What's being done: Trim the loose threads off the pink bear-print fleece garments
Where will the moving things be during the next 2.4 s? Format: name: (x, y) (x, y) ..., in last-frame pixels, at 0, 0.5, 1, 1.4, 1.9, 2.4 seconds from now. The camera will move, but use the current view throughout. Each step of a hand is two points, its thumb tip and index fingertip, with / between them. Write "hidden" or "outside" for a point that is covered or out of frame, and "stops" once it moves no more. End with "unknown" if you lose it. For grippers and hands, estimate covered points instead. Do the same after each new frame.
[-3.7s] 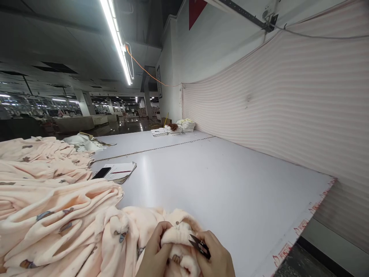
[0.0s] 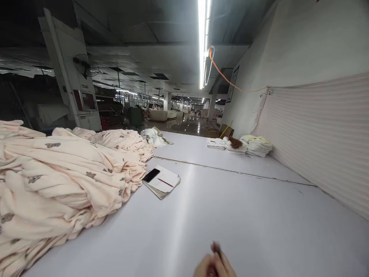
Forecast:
red pencil: (165, 182) (162, 181) (171, 175) (170, 175) (154, 176) (154, 176)

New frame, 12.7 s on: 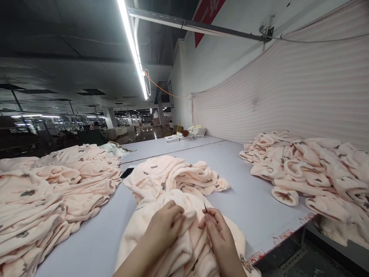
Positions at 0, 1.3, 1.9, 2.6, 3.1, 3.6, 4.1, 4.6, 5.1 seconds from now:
black thread snips: (206, 210) (186, 228) (179, 237) (199, 226) (199, 227) (200, 229) (188, 217) (188, 211) (187, 222)
bunch of pink bear-print fleece garments: (176, 206) (174, 216) (171, 218) (175, 215) (172, 215) (173, 208) (174, 202) stops
left hand: (181, 216)/(182, 217) (163, 242)/(166, 248) (161, 240)/(165, 244) (167, 246)/(172, 238) (134, 204)/(138, 202) (181, 212)/(182, 212) (172, 214)/(168, 217) (171, 210)/(177, 212) (167, 207)/(177, 205)
right hand: (207, 213)/(203, 214) (183, 232)/(184, 234) (181, 241)/(175, 234) (200, 231)/(197, 229) (211, 231)/(206, 229) (199, 215)/(192, 220) (190, 220)/(185, 215) (188, 213)/(186, 213) (184, 219)/(180, 216)

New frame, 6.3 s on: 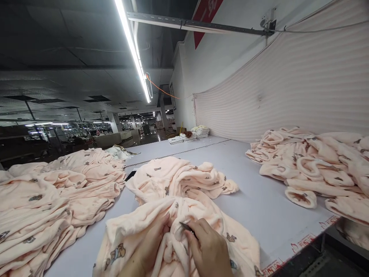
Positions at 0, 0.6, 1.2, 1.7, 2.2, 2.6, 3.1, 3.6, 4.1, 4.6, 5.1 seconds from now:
black thread snips: (187, 228) (222, 224) (238, 254) (215, 237) (204, 235) (203, 240) (194, 229) (194, 238) (187, 239) (194, 239) (196, 235)
bunch of pink bear-print fleece garments: (178, 208) (179, 207) (179, 213) (176, 217) (176, 215) (175, 211) (175, 208) (174, 211) stops
right hand: (192, 233)/(187, 227) (217, 229)/(212, 226) (227, 252)/(226, 245) (216, 244)/(213, 245) (202, 237)/(201, 236) (202, 244)/(199, 238) (195, 231)/(193, 233) (191, 240)/(186, 232) (189, 244)/(184, 238) (194, 240)/(189, 234) (194, 234)/(190, 229)

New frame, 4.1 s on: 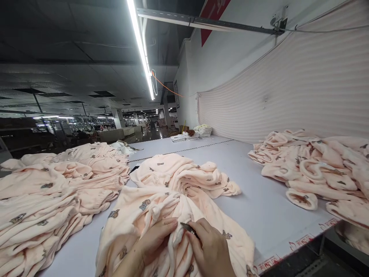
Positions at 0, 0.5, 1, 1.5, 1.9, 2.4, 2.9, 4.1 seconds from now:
black thread snips: (190, 229) (196, 230) (198, 226) (199, 237) (212, 236) (225, 237) (218, 262) (208, 254)
left hand: (180, 223)/(185, 229) (180, 223)/(188, 223) (179, 223)/(188, 224) (171, 234)/(173, 232) (165, 223)/(163, 228) (175, 220)/(180, 219) (200, 259)/(204, 259) (183, 230)/(190, 234)
right hand: (191, 234)/(187, 228) (196, 231)/(191, 226) (196, 225)/(192, 220) (198, 243)/(193, 237) (206, 233)/(202, 230) (226, 245)/(220, 244) (211, 258)/(213, 256) (201, 251)/(197, 246)

